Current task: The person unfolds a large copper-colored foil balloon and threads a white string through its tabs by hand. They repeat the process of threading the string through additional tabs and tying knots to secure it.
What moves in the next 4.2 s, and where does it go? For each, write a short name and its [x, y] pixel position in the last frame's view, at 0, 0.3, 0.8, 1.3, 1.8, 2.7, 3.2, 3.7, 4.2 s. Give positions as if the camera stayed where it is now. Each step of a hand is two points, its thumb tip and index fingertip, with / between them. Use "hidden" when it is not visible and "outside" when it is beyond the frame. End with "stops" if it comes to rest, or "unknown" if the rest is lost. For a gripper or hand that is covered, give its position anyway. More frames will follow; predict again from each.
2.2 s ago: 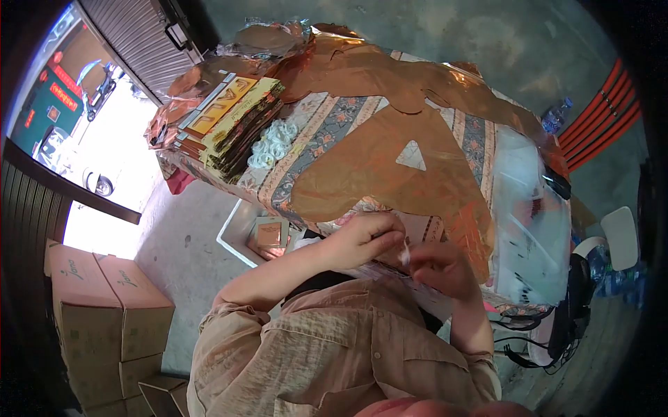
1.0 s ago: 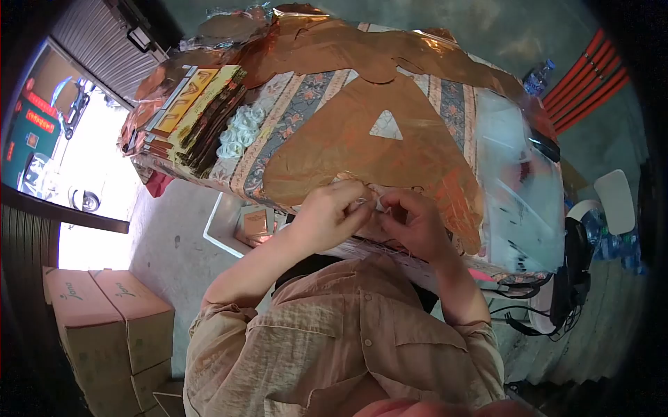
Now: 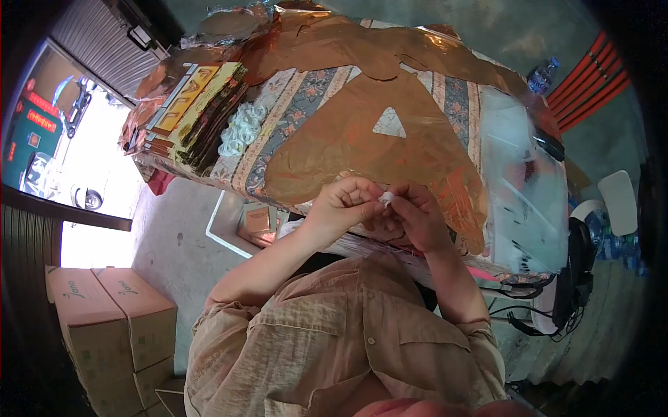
bundle of white strings: [373, 248] [373, 248] [373, 248] [373, 248] [373, 248] [364, 253] [350, 250] [343, 249] [365, 259]
left hand: [377, 206]/[381, 194] [376, 209]/[378, 202] [370, 208]/[370, 204] [233, 144]/[229, 140] [226, 166]/[224, 155] [292, 244]/[299, 214] [291, 254]/[294, 233] [304, 239]/[306, 231] [341, 245]/[349, 228]
right hand: [395, 199]/[388, 199] [394, 201]/[389, 203] [406, 190]/[398, 182] [418, 194]/[412, 187] [416, 197]/[411, 190] [430, 283]/[436, 259] [403, 269]/[402, 255] [366, 238]/[370, 232] [394, 239]/[395, 242]

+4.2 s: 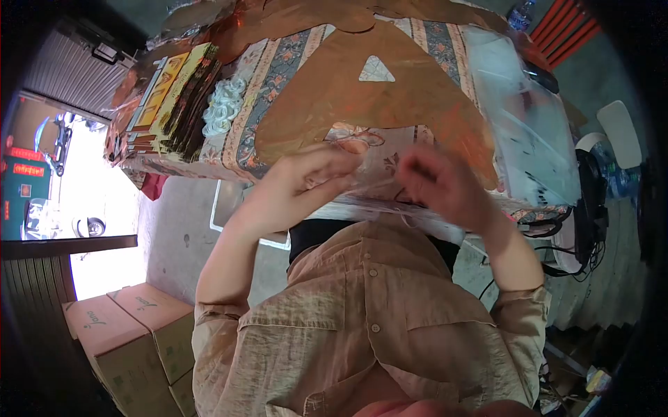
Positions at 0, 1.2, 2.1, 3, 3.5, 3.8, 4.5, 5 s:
white string: [376, 167] [336, 28] [281, 158] [379, 149] [390, 110] [392, 118] [392, 95] [383, 119]
left hand: [348, 194]/[354, 175] [54, 133]/[68, 142] [213, 124]/[217, 110] [368, 136]/[369, 137] [385, 133]/[383, 148] [384, 132]/[382, 147] [384, 121]/[387, 132] [368, 116]/[367, 118]
right hand: [404, 177]/[406, 181] [614, 148]/[609, 141] [461, 159]/[460, 154] [396, 154]/[387, 150] [405, 120]/[399, 113] [402, 134]/[390, 135] [405, 109]/[393, 96] [391, 131]/[385, 124]

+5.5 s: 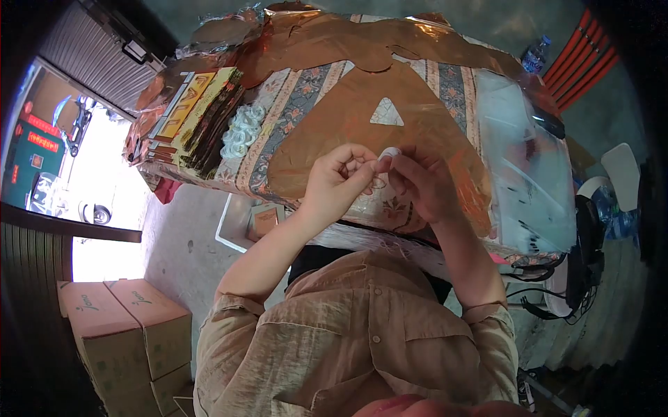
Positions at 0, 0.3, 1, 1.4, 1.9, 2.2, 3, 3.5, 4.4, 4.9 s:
white string: [390, 153] [391, 152] [382, 163] [373, 168] [231, 142] hidden hidden hidden hidden hidden
white string: hidden hidden hidden hidden hidden hidden hidden [308, 222] [374, 104] [256, 169]
left hand: [372, 163]/[376, 163] [375, 164]/[379, 168] [372, 174]/[374, 166] [366, 175]/[365, 173] [234, 135]/[230, 134] [221, 151]/[220, 138] [314, 219]/[308, 221] [294, 221]/[295, 220] [202, 173]/[201, 188] [79, 186]/[83, 185]
right hand: [397, 158]/[387, 159] [398, 157]/[387, 158] [395, 161]/[386, 164] [385, 167]/[381, 171] [390, 170]/[381, 165] [393, 171]/[385, 164] [389, 174]/[381, 170] [350, 210]/[341, 206] unknown

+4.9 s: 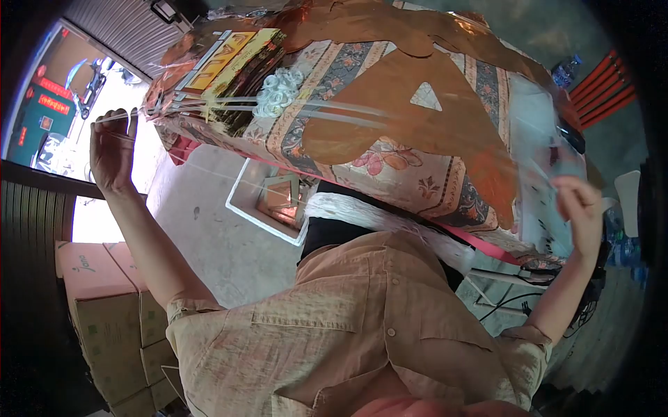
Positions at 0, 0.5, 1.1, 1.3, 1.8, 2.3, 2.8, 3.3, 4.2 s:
white string: [329, 112] [275, 200] [403, 148] [427, 133] [429, 153] [441, 144] [440, 147] [431, 131] [417, 147]
left hand: [94, 128]/[99, 125] [131, 111]/[140, 125] [400, 150]/[403, 132] [410, 163]/[409, 164] [419, 160]/[421, 158] [430, 164]/[437, 165] [426, 143]/[429, 151] [424, 145]/[425, 147] [409, 142]/[404, 146]
right hand: [564, 187]/[556, 177] [492, 190]/[480, 176] [408, 156]/[402, 158] [442, 136]/[434, 135] [445, 147]/[440, 139] [446, 162]/[440, 155] [445, 166]/[435, 159] [437, 142]/[429, 129] [419, 156]/[416, 150]

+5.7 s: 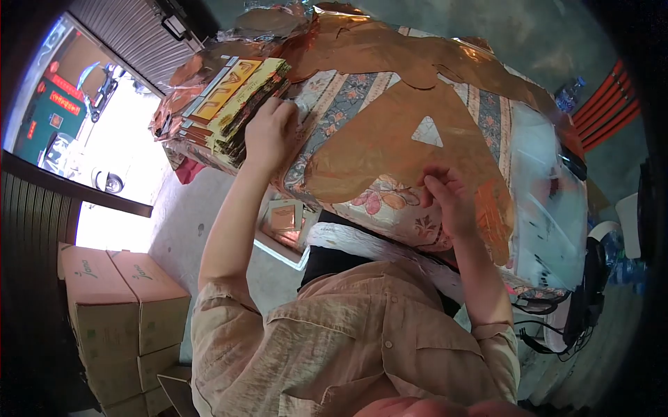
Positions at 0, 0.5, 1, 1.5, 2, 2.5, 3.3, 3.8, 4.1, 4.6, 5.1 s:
white string: hidden hidden hidden [340, 227] [345, 224] [504, 97] [322, 130] [252, 217] [316, 212] [398, 201] [405, 219]
left hand: [297, 118]/[292, 112] [288, 201]/[287, 200] [334, 225]/[327, 223] [330, 222]/[331, 221] [327, 220]/[332, 216] [402, 182]/[398, 195] [94, 129]/[102, 139] [106, 134]/[105, 155] [239, 134]/[247, 135] [392, 211]/[398, 196] [392, 225]/[402, 211]
right hand: [431, 176]/[426, 170] [429, 181]/[421, 175] [426, 183]/[419, 179] [412, 196]/[406, 194] [359, 228]/[363, 228] unknown

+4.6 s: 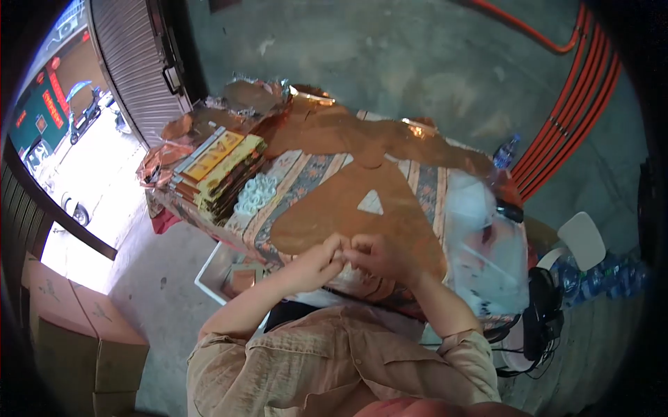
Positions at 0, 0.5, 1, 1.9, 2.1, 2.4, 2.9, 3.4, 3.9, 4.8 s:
white string: [344, 253] [350, 267] [353, 247] [344, 277] [359, 255] [346, 270] [343, 272] [354, 248] [354, 244] [353, 231]
left hand: [340, 261]/[345, 250] [340, 271]/[348, 261] [345, 270]/[347, 268] [345, 266]/[350, 268] [349, 274]/[351, 276] [343, 269]/[349, 269] [339, 266]/[340, 267] [348, 250]/[352, 253] [349, 237]/[348, 242] [346, 239]/[351, 248]
right hand: [348, 253]/[354, 262] [355, 278]/[355, 283] [360, 250]/[355, 246] [352, 288]/[353, 292] [364, 262]/[364, 264] [354, 287]/[349, 284] [352, 282]/[347, 284] [358, 257]/[350, 257] [355, 249]/[352, 250] [359, 235]/[350, 232]

